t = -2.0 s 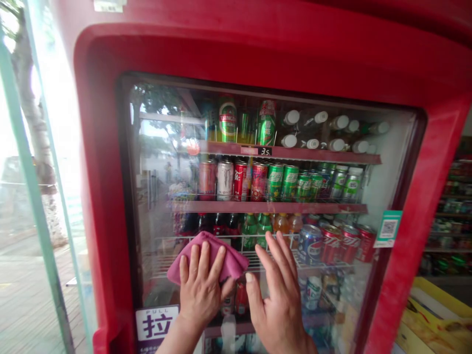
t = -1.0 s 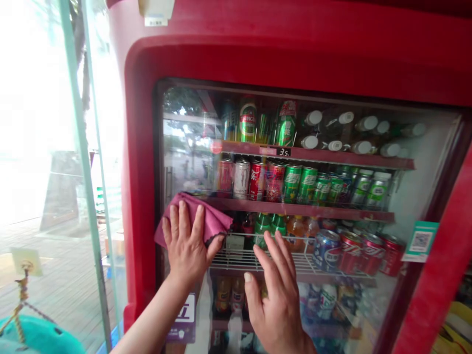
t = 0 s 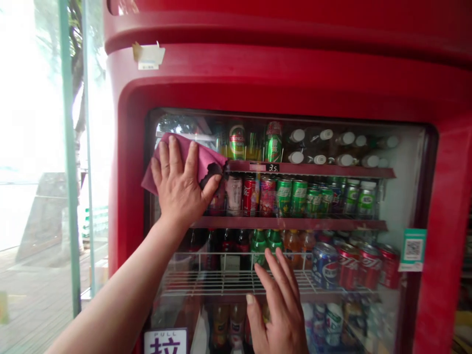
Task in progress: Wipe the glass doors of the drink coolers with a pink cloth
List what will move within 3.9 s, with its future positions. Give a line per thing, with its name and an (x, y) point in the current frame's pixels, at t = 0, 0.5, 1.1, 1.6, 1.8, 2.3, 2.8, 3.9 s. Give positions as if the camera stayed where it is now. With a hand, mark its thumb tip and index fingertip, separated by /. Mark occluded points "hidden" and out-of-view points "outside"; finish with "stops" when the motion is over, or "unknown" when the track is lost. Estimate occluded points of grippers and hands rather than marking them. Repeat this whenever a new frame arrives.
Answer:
pink cloth: (184, 163) (181, 165) (259, 182) (287, 153) (308, 186) (352, 163) (373, 145) (395, 234)
left hand: (220, 176)/(194, 142) (214, 185)/(195, 149) (281, 211)/(283, 172) (312, 182)/(307, 144) (330, 217)/(337, 180) (376, 197)/(378, 159) (400, 170)/(398, 132) (412, 257)/(429, 234)
right hand: (254, 292)/(255, 266) (247, 291)/(249, 264) (291, 248)/(299, 222) (342, 252)/(349, 227) (354, 257)/(358, 233) (417, 269)/(419, 246) (453, 279)/(448, 254) (445, 308)/(437, 277)

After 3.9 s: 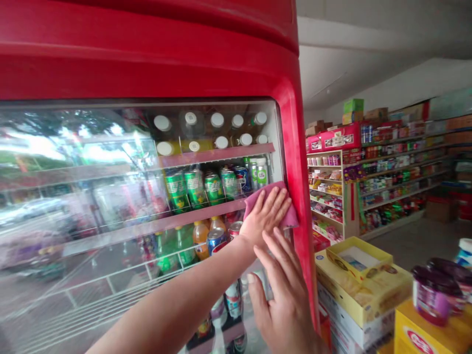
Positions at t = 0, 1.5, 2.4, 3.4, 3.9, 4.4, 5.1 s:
pink cloth: (271, 206) outside outside (107, 298) outside (66, 315) (250, 241)
left hand: (282, 222)/(291, 200) (61, 215)/(2, 177) (44, 263)/outside (141, 303)/(97, 290) (55, 336)/outside (128, 303)/(61, 304) (269, 263)/(266, 235)
right hand: (256, 273)/(255, 247) (116, 322)/(115, 295) outside/(42, 337) (132, 341)/(129, 319) outside/(113, 351) (190, 337)/(184, 319) (285, 341)/(276, 322)

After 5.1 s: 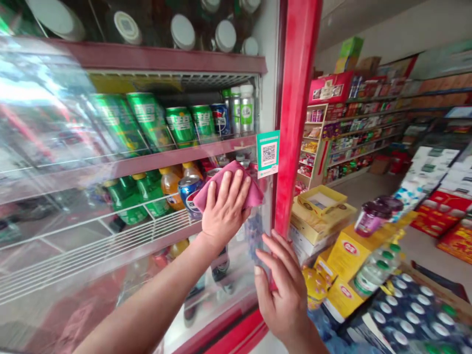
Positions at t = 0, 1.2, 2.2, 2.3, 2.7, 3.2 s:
pink cloth: (229, 188) (91, 268) outside outside (69, 296) (172, 241)
left hand: (250, 207)/(249, 180) (131, 284)/(108, 257) (9, 319)/outside (21, 314)/outside (115, 289)/(52, 291) (191, 253)/(178, 234)
right hand: (263, 267)/(256, 254) (106, 336)/(96, 324) (85, 334)/(71, 328) (87, 332)/(76, 323) (117, 316)/(107, 306) (170, 294)/(156, 277)

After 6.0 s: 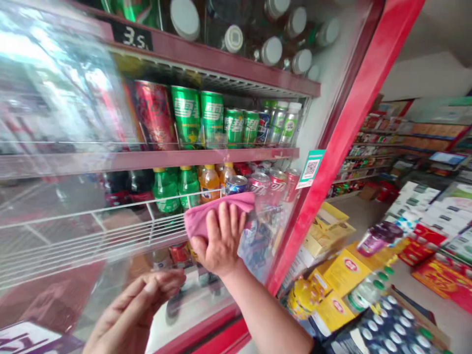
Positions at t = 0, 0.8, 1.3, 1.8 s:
pink cloth: (219, 215) (149, 190) outside outside
left hand: (153, 285)/(167, 281) outside outside unknown
right hand: (200, 236)/(214, 210) (120, 218)/(148, 170) outside outside

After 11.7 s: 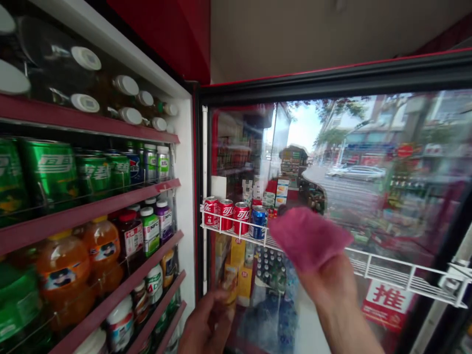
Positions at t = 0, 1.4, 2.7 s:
pink cloth: (308, 239) (223, 177) (228, 165)
right hand: (317, 232)/(293, 222) (220, 187)/(211, 174) (219, 177)/(216, 159)

